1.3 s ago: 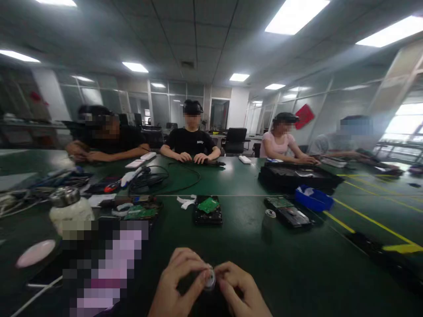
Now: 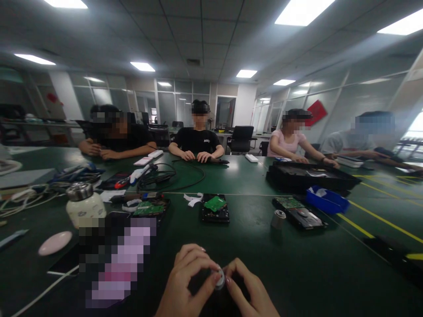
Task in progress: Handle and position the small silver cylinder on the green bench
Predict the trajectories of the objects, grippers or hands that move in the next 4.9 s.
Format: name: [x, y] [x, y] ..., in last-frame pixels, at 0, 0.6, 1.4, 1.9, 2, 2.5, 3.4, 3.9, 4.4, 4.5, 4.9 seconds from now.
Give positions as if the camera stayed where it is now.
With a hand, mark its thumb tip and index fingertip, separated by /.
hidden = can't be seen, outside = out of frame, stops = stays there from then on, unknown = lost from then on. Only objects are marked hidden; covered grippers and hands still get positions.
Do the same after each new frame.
left hand: [218, 274]/[220, 272] [218, 288]/[223, 266] [219, 289]/[220, 277] [222, 292]/[223, 269] [223, 292]/[223, 269] [224, 294]/[224, 270] [219, 281]/[218, 263] [212, 269]/[215, 270] [200, 266]/[202, 259] [202, 264]/[202, 264] [216, 272]/[217, 271]
right hand: [225, 275]/[226, 286] [222, 294]/[213, 259] [217, 294]/[203, 276] [237, 298]/[223, 283] [240, 314]/[226, 296] [238, 277]/[234, 271] [229, 272]/[221, 257] [217, 307]/[210, 273] stops

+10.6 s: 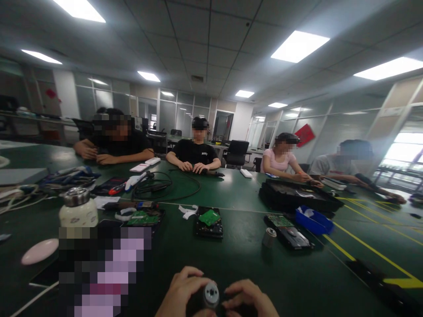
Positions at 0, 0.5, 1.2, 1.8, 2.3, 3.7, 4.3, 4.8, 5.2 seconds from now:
left hand: outside/[217, 287] outside/[216, 289] [211, 307]/[213, 274] [214, 289]/[219, 283] [192, 282]/[199, 275] outside/[215, 277] outside/[218, 291] outside/[220, 291] outside/[214, 300]
right hand: [227, 310]/[226, 293] [224, 288]/[223, 275] [216, 310]/[210, 271] outside/[204, 283] unknown

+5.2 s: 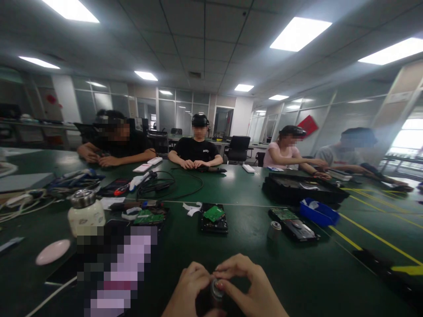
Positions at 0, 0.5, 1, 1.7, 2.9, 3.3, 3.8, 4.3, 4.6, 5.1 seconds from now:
left hand: [219, 315]/[220, 293] [221, 312]/[224, 285] [220, 294]/[223, 286] [206, 271]/[207, 268] [220, 296]/[222, 274] outside/[224, 285] outside/[224, 285] outside/[224, 286] outside/[224, 287] outside/[226, 293]
right hand: [217, 281]/[216, 275] [219, 283]/[222, 274] [222, 316]/[209, 281] [212, 313]/[208, 289] [223, 307]/[215, 275] [238, 286]/[226, 291] [222, 279]/[224, 278] [240, 304]/[237, 292] [221, 283]/[222, 279] [219, 290]/[219, 271]

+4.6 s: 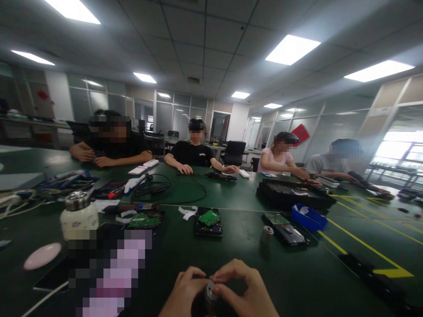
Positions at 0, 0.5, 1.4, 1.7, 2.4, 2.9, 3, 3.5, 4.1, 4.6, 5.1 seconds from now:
small silver cylindrical motor: [211, 294] [212, 294] [215, 291] [213, 297] [214, 283] [210, 285] [212, 283] [212, 283] [212, 282] [213, 276] [210, 278]
right hand: [216, 286]/[217, 282] [214, 293]/[214, 274] [214, 287]/[214, 289] [214, 286]/[214, 290] [227, 275]/[222, 273] [230, 295]/[223, 291] [230, 298]/[223, 291] [219, 274]/[213, 275] [224, 278]/[213, 267] [210, 293]/[212, 279] [208, 292]/[213, 288]

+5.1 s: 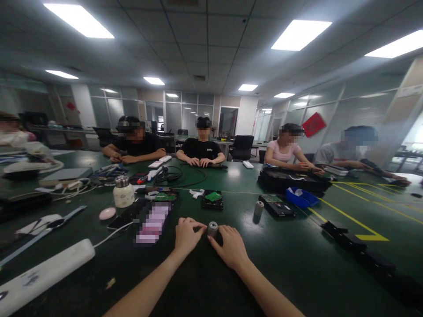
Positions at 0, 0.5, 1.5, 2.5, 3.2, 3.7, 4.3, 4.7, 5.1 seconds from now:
left hand: [203, 227]/[205, 227] [205, 219]/[207, 217] [215, 224]/[217, 222] [211, 222]/[200, 202] [214, 226]/[208, 220] [203, 216]/[204, 215] [200, 221]/[199, 222] [211, 222]/[214, 220] [209, 227]/[198, 201]
right hand: [211, 236]/[215, 235] [212, 236]/[215, 234] [213, 237]/[215, 232] [212, 236]/[215, 233] [213, 241]/[215, 234] [212, 238]/[215, 233] [212, 238]/[215, 233] [212, 238]/[215, 233] [219, 240]/[217, 217]

